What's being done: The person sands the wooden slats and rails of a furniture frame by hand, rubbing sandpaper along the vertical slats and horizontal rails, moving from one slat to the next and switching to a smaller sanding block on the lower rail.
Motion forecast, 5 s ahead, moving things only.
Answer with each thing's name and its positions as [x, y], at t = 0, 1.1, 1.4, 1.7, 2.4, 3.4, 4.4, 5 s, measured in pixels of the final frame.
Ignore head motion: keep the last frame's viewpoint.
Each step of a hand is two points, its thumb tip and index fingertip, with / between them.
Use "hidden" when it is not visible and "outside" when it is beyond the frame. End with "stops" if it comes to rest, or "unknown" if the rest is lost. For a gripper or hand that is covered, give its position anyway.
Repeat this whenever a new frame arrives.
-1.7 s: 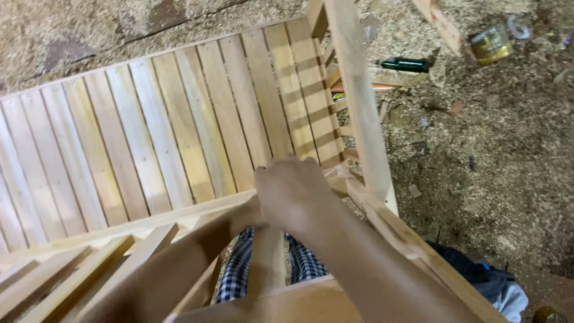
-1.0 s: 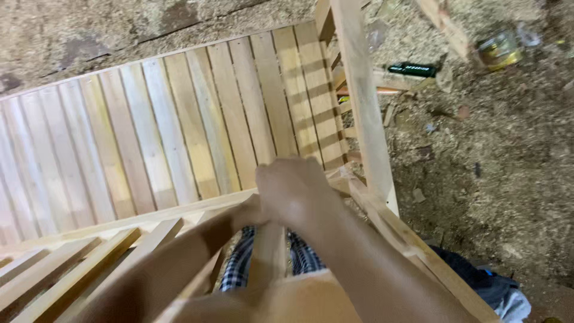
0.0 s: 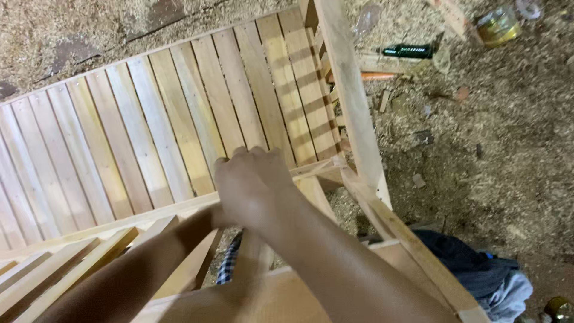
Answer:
maroon sandpaper sheet with white backing: hidden [224, 224] [235, 173] [244, 190] [330, 238] [280, 191] [339, 226] [319, 211]
left hand: [265, 206]/[270, 206] [224, 221]/[222, 215] [206, 163]/[213, 145] [240, 187]/[226, 172] [237, 200]/[215, 196] [248, 207]/[233, 200] [250, 205]/[226, 207] [252, 208]/[233, 205]
right hand: [223, 220]/[236, 184] [251, 162]/[251, 161] [217, 138]/[212, 115] [261, 213]/[253, 191] [314, 243]/[318, 235] [271, 196]/[277, 187] [322, 226]/[330, 220] [309, 218]/[315, 204]

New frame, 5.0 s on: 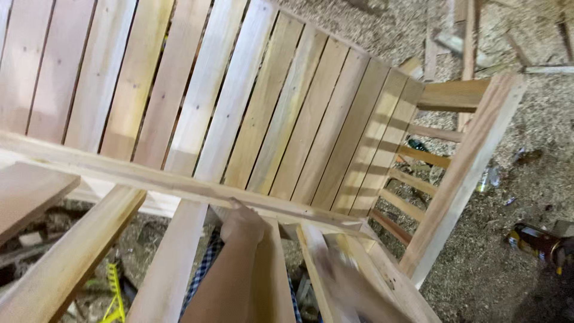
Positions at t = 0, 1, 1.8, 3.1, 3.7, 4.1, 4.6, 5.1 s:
maroon sandpaper sheet with white backing: [326, 260] hidden [390, 318] [331, 237] [332, 243] [332, 243] [327, 240] [336, 236]
left hand: [255, 215]/[232, 199] [260, 232]/[252, 213] [259, 225]/[226, 199] [294, 234]/[286, 235] [294, 236]/[287, 236] [288, 238]/[284, 237] stops
right hand: [318, 264]/[320, 247] [344, 303]/[342, 291] [375, 304]/[373, 290] [333, 248]/[327, 239] [340, 259]/[335, 245] [338, 253]/[329, 240] [334, 252]/[325, 242] [337, 242]/[333, 231]

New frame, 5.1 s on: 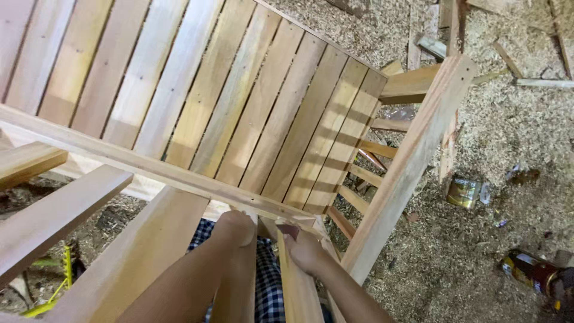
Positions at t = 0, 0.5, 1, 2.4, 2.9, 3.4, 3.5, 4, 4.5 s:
maroon sandpaper sheet with white backing: [288, 231] [287, 218] [288, 235] [290, 238] [300, 251] [312, 292] [295, 240] [297, 253] outside
right hand: [286, 236]/[288, 226] [283, 221]/[289, 213] [284, 235]/[284, 221] [287, 243]/[285, 234] [293, 251]/[291, 242] [304, 288]/[299, 275] [291, 243]/[287, 232] [295, 263]/[293, 250] [345, 321]/[331, 303]

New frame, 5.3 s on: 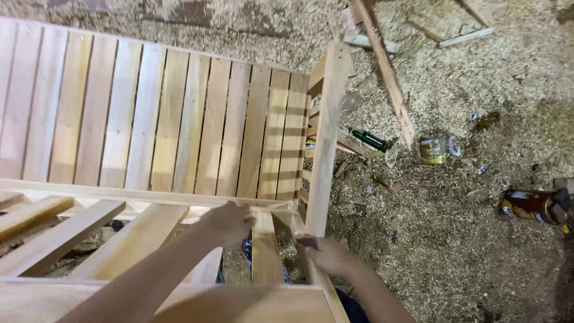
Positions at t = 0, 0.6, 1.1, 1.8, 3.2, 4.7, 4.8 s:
maroon sandpaper sheet with white backing: [308, 242] [322, 278] [269, 309] [250, 284] [299, 216] [283, 222] [310, 182]
left hand: [254, 221]/[246, 218] [195, 264]/[199, 237] [173, 240]/[183, 216] [114, 249]/[118, 233] [252, 194]/[231, 164] [244, 192]/[231, 169] [242, 196]/[228, 172]
right hand: [309, 246]/[299, 237] [295, 298]/[296, 264] [236, 298]/[237, 278] [229, 284]/[211, 275] [298, 221]/[298, 201] [281, 221]/[312, 208] [300, 192]/[315, 174]

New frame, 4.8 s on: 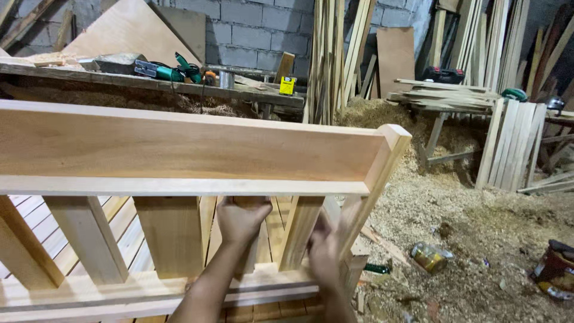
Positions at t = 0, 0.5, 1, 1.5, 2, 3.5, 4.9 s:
maroon sandpaper sheet with white backing: [323, 224] [332, 209] [322, 239] [326, 238] [317, 248] [319, 238] [287, 213]
left hand: [268, 200]/[253, 188] [271, 202]/[254, 191] [272, 201]/[254, 191] [273, 205]/[256, 192] [274, 205]/[257, 192] [276, 205]/[260, 195] [266, 186]/[268, 186]
right hand: [317, 232]/[324, 223] [321, 229]/[332, 220] [318, 238]/[333, 223] [318, 237]/[332, 230] [306, 237]/[319, 219] [296, 245]/[322, 226] [304, 227]/[312, 223]

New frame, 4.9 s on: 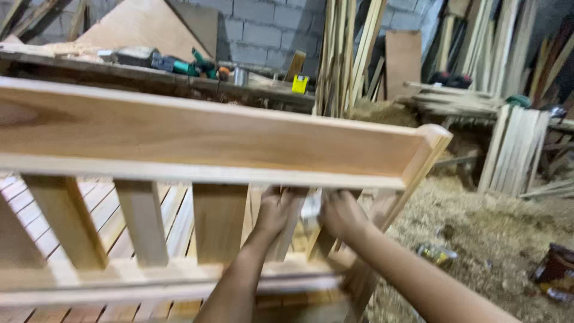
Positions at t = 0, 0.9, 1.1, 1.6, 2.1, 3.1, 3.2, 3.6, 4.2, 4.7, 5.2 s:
maroon sandpaper sheet with white backing: [312, 208] [309, 217] [301, 251] [294, 261] [337, 247] [300, 208] [299, 204] [307, 254] [307, 209] [301, 206] [294, 202]
left hand: [298, 181]/[297, 181] [293, 182]/[291, 173] [294, 182]/[291, 178] [292, 185]/[289, 178] [292, 188]/[292, 179] [281, 183]/[272, 179] [286, 182]/[281, 174] [304, 245]/[293, 232] [317, 201]/[312, 191] [306, 208]/[303, 200] [308, 209]/[309, 202]
right hand: [329, 221]/[336, 218] [335, 239]/[326, 218] [312, 254]/[310, 248] [307, 267]/[302, 249] [315, 272]/[327, 254] [296, 226]/[297, 202] [297, 218]/[303, 194] [320, 254]/[319, 241] [325, 197]/[332, 182] [323, 202]/[330, 186] [324, 203]/[328, 189]

